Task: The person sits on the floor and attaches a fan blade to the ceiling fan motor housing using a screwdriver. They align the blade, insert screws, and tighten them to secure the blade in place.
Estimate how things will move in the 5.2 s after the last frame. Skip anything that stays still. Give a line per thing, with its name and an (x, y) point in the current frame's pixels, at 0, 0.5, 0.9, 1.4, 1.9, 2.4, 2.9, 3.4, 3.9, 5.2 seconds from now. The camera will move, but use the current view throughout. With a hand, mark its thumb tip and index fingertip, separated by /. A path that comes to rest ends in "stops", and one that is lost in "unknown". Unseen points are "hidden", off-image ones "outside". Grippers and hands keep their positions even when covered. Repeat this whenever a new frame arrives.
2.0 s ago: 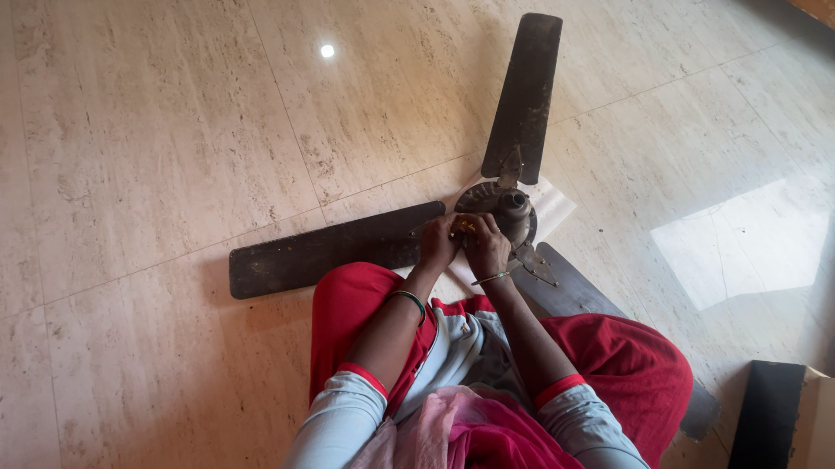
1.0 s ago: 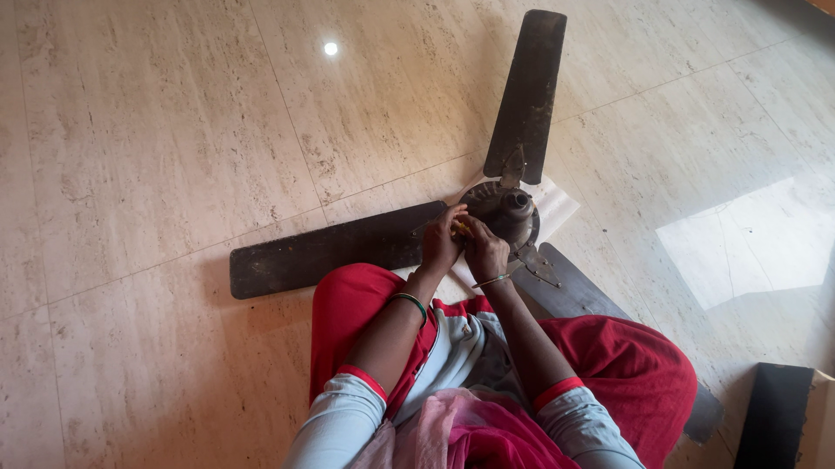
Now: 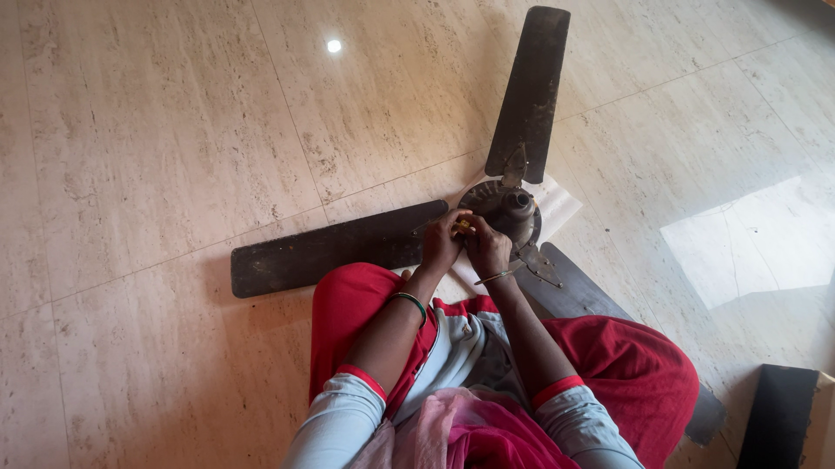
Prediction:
yellow-handled screwdriver: (463, 227) (459, 223) (462, 223) (482, 230) (562, 295) (517, 292) (524, 298) (529, 296) (529, 298) (517, 293)
left hand: (463, 231)/(468, 211) (460, 230)/(467, 208) (461, 232)/(466, 209) (474, 235)/(466, 215) (463, 251)/(456, 235) (459, 258)/(458, 242) (451, 265)/(450, 235) (454, 266)/(450, 242) (454, 265)/(450, 245) (455, 261)/(450, 249)
right hand: (467, 228)/(467, 218) (465, 225)/(465, 217) (465, 226)/(466, 217) (495, 229)/(495, 219) (575, 283)/(575, 275) (516, 289)/(518, 283) (527, 280)/(527, 273) (534, 278)/(532, 270) (530, 278)/(529, 273) (511, 295)/(514, 283)

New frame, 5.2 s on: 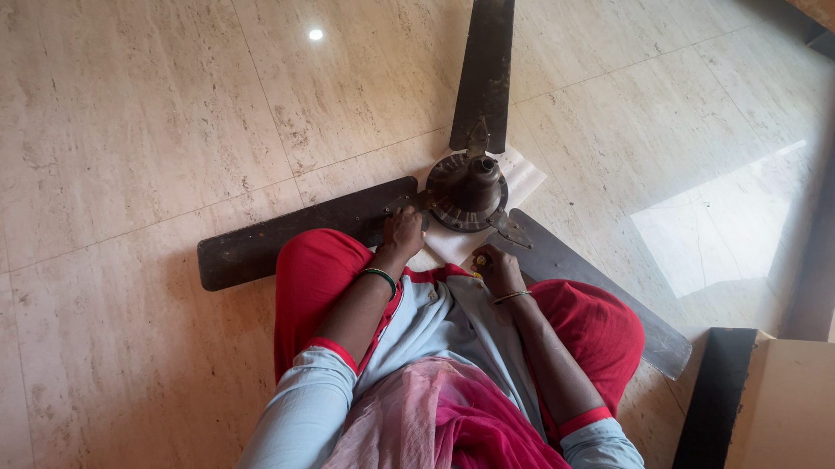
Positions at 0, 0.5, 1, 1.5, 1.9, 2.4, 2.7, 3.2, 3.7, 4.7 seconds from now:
yellow-handled screwdriver: (479, 263) (540, 219) (498, 219) (509, 218) (536, 221) (540, 221) (518, 214) (517, 208) (512, 209) (502, 207)
right hand: (473, 264)/(477, 253) (528, 212)/(529, 212) (487, 219)/(496, 193) (506, 215)/(511, 203) (525, 221)/(535, 207) (540, 211)/(554, 201) (524, 209)/(533, 199) (527, 205)/(535, 198) (519, 204)/(525, 195) (506, 204)/(510, 192)

